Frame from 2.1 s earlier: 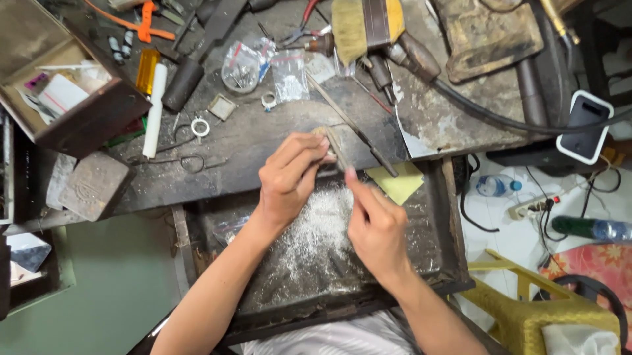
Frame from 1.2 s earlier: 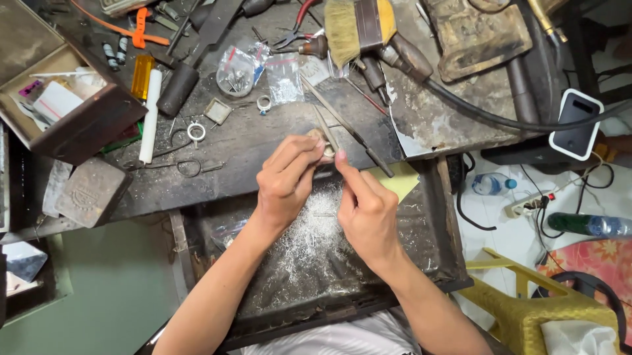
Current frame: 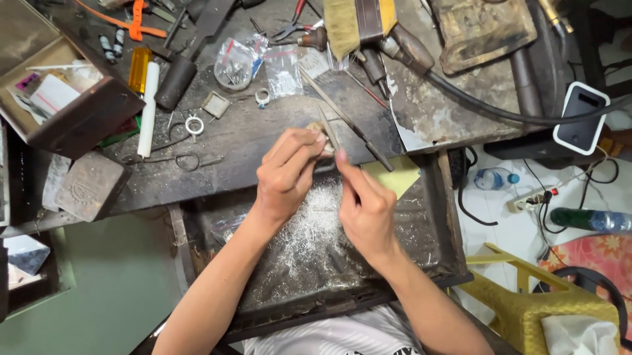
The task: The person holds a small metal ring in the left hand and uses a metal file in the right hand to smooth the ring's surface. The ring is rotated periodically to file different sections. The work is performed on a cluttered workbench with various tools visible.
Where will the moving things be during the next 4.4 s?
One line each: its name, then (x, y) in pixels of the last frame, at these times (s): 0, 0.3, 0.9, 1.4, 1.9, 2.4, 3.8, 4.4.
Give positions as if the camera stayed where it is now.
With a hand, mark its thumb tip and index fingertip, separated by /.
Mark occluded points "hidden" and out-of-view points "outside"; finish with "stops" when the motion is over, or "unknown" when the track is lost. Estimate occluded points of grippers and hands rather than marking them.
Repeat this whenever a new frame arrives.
small silver ring: (327, 148) (327, 146) (325, 147) (324, 147) (328, 147) (325, 148) (285, 139) (278, 136)
slim metal hand file: (330, 131) (328, 126) (337, 150) (335, 144) (331, 122) (336, 145) (361, 117) (366, 128)
left hand: (323, 145)/(325, 148) (322, 144)/(324, 147) (322, 146)/(325, 147) (325, 143)/(325, 146) (324, 146)/(322, 149) (325, 145)/(323, 149) (281, 143)/(288, 130) (256, 146)/(273, 166)
right hand: (347, 174)/(332, 164) (348, 167)/(332, 158) (355, 192)/(341, 184) (351, 180)/(336, 171) (350, 162)/(334, 154) (351, 183)/(335, 176) (372, 152)/(370, 141) (373, 159)/(371, 144)

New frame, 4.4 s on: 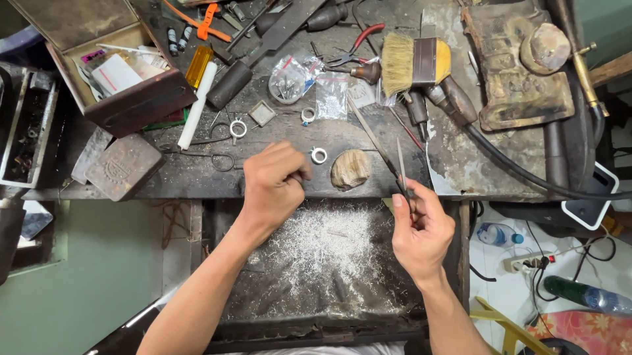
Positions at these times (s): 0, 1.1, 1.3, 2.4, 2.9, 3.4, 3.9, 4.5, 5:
small silver ring: (319, 156) (354, 153) (366, 160) (373, 162) stops
slim metal hand file: (402, 166) (378, 168) (386, 161) (361, 157) (373, 174) (362, 150) (366, 160) (364, 153) (363, 151)
left hand: (294, 161)/(308, 183) (361, 161)/(367, 147) (373, 170)/(377, 153) (370, 173)/(370, 166) (370, 173)/(369, 164) stops
right hand: (403, 197)/(404, 182) (397, 200)/(389, 182) (403, 201)/(398, 183) (389, 202)/(373, 187) (400, 218)/(383, 203) (391, 195)/(372, 179) (392, 206)/(376, 188) (395, 199)/(374, 181) (389, 198)/(373, 184)

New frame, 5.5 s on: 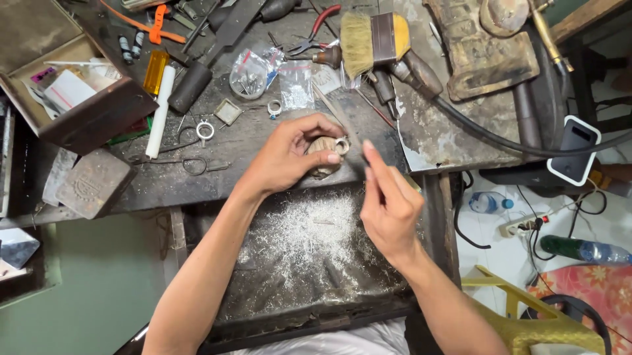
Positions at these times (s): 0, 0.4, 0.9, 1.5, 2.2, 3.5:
slim metal hand file: (346, 124) (341, 144) (338, 162) (333, 134) (335, 128) (342, 159)
left hand: (341, 161)/(344, 137) (334, 155)/(343, 134) (335, 151)/(350, 133) stops
right hand: (373, 171)/(361, 147) (362, 188)/(351, 167) (353, 203)/(341, 186) (346, 177)/(331, 169) (346, 167)/(333, 161) (348, 200)/(345, 185)

